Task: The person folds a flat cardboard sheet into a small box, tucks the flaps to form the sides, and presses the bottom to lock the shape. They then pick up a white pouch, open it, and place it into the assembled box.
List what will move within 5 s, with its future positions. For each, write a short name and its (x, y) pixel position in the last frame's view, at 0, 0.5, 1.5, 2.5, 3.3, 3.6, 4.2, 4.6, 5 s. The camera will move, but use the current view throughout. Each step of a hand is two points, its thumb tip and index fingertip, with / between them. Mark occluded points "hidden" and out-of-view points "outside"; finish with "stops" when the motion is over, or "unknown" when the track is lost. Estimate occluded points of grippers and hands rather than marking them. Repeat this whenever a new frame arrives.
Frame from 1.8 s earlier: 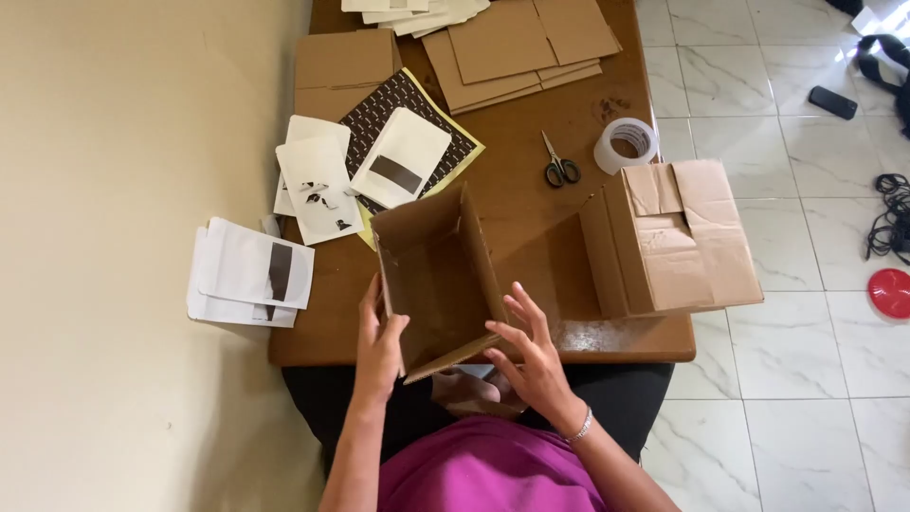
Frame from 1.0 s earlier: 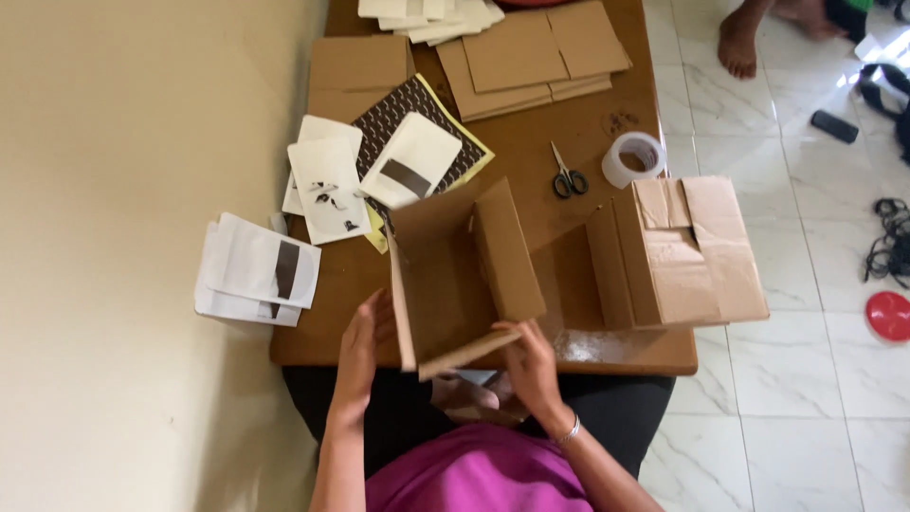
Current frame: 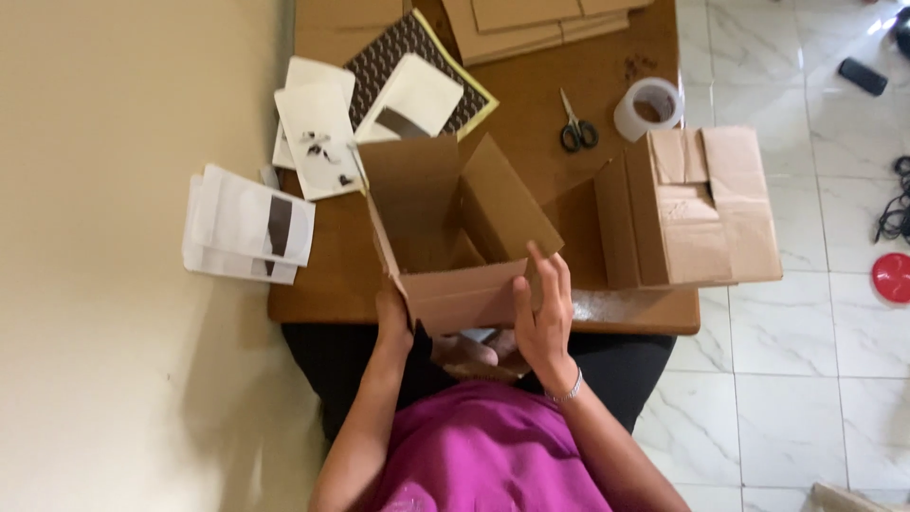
small brown cardboard box: (455, 245) (453, 242) (452, 249) (447, 241) (448, 251) (425, 254) (426, 243) (421, 246) (430, 258)
left hand: (391, 264)/(407, 272) (376, 252)/(361, 234) (479, 307)/(451, 233) (453, 285)/(437, 230) (443, 271)/(443, 244) (455, 264)/(446, 248) (467, 258)/(432, 247) (457, 247)/(435, 247) (468, 258)/(460, 256)
right hand: (524, 280)/(531, 246) (506, 299)/(537, 258) (494, 332)/(493, 319) (495, 281)/(486, 257) (486, 194)/(480, 181) (483, 269)/(471, 245) (486, 276)/(481, 247) (476, 289)/(475, 250) (468, 285)/(475, 236)

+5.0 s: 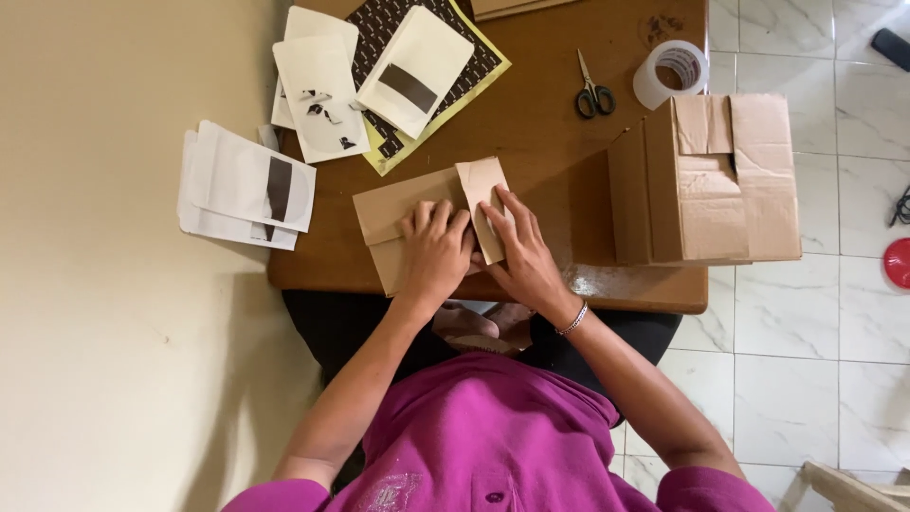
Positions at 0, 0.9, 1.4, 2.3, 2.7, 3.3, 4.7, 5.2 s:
small brown cardboard box: (432, 228) (424, 238) (399, 249) (393, 251) (388, 252) (381, 256) (441, 264) (471, 262)
left hand: (473, 229)/(464, 227) (491, 237)/(487, 235) (475, 263)/(474, 262) (489, 286)/(479, 292) (487, 282)/(473, 280) (491, 277)/(479, 274) (409, 243)/(383, 202) (460, 236)/(472, 218)
right hand: (472, 257)/(480, 206) (489, 252)/(492, 200) (477, 242)/(453, 213) (431, 233)/(425, 179) (427, 240)/(420, 186) (422, 249)/(415, 204) (473, 282)/(472, 244) (491, 303)/(501, 268)

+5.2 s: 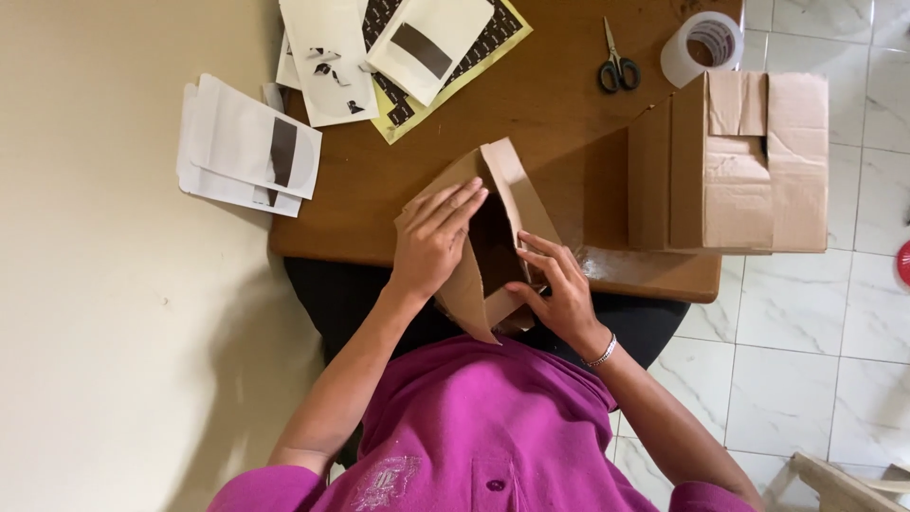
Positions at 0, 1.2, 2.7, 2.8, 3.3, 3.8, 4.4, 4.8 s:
small brown cardboard box: (483, 239) (475, 236) (476, 216) (475, 218) (465, 215) (465, 210) (463, 202) (458, 201)
left hand: (473, 211)/(487, 193) (401, 178)/(400, 162) (481, 191)/(474, 170) (483, 194)/(477, 176) (467, 242)/(470, 222) (460, 233)/(457, 227) (479, 226)/(451, 182) (459, 212)/(425, 175)
right hand: (502, 282)/(515, 247) (520, 285)/(533, 239) (492, 266)/(494, 248) (491, 266)/(495, 245) (488, 256)/(479, 242) (463, 260)/(483, 246) (481, 236)/(479, 195) (484, 240)/(506, 184)

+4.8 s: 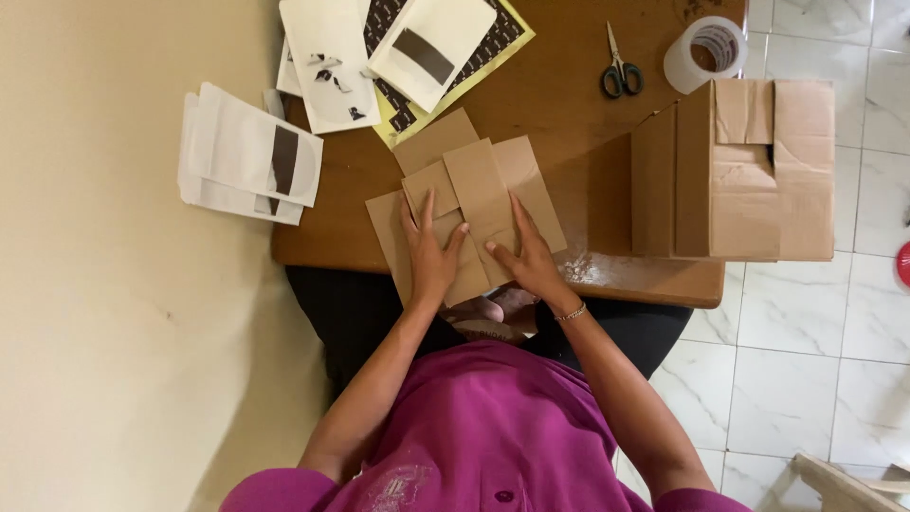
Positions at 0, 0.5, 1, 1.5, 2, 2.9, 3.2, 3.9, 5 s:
small brown cardboard box: (464, 209) (470, 196) (487, 186) (485, 203) (503, 203) (496, 204) (496, 210) (492, 207) (491, 199)
left hand: (465, 221)/(430, 184) (451, 207)/(403, 175) (397, 228)/(406, 227) (416, 185)/(394, 155) (517, 136)/(530, 131) (553, 93)/(562, 45) (508, 181)/(524, 145) (460, 200)/(486, 129) (488, 259)/(484, 202)
right hand: (489, 248)/(511, 192) (519, 228)/(539, 179) (589, 238)/(572, 217) (573, 236)/(585, 211) (520, 199)/(556, 157) (538, 237)/(562, 173) (531, 239)/(559, 172) (501, 194)/(492, 165) (505, 188)/(493, 166)

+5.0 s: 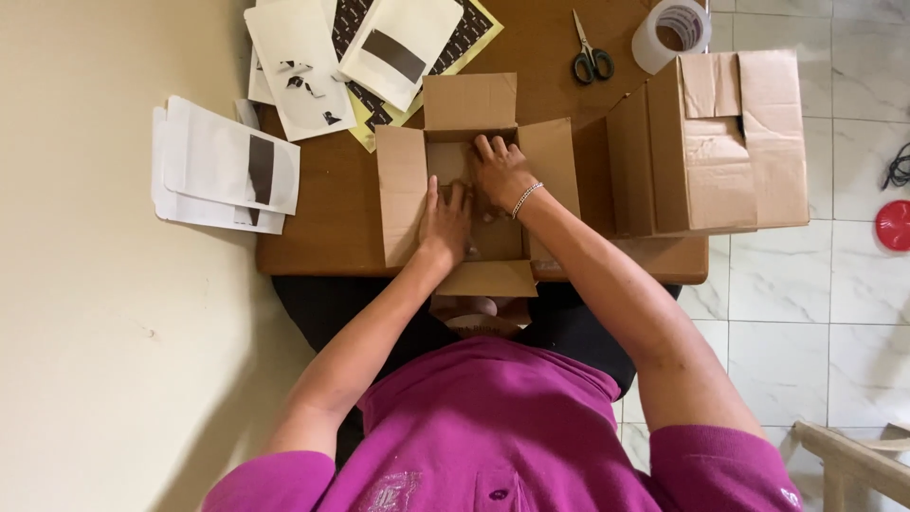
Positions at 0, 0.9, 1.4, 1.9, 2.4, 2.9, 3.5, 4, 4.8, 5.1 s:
left hand: (478, 253)/(469, 196) (478, 254)/(462, 188) (475, 233)/(466, 189) (477, 248)/(463, 187) (473, 256)/(462, 188) (466, 254)/(472, 184) (473, 241)/(473, 180) (461, 239)/(472, 187) (469, 243)/(471, 189) (476, 254)/(471, 189)

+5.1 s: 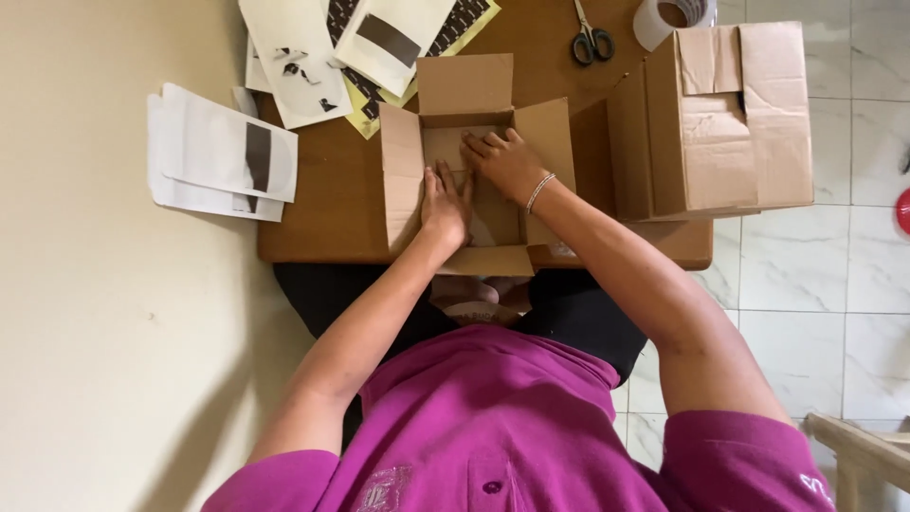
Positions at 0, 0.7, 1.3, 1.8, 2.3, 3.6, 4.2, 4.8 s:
small brown cardboard box: (473, 172) (476, 175) (477, 178) (476, 175) (472, 180) (467, 195) (458, 208) (444, 206)
left hand: (473, 241)/(468, 175) (475, 231)/(466, 213) (427, 182)/(394, 145) (390, 164)/(380, 179) (392, 175)/(369, 145) (422, 272)/(424, 253) (435, 210)/(430, 191) (419, 251)/(389, 211)
right hand: (481, 167)/(463, 152) (487, 168)/(463, 150) (485, 165)/(476, 152) (502, 177)/(506, 150) (519, 191)/(549, 155) (526, 102)/(529, 114) (530, 113)/(525, 133) (473, 169)/(475, 119)

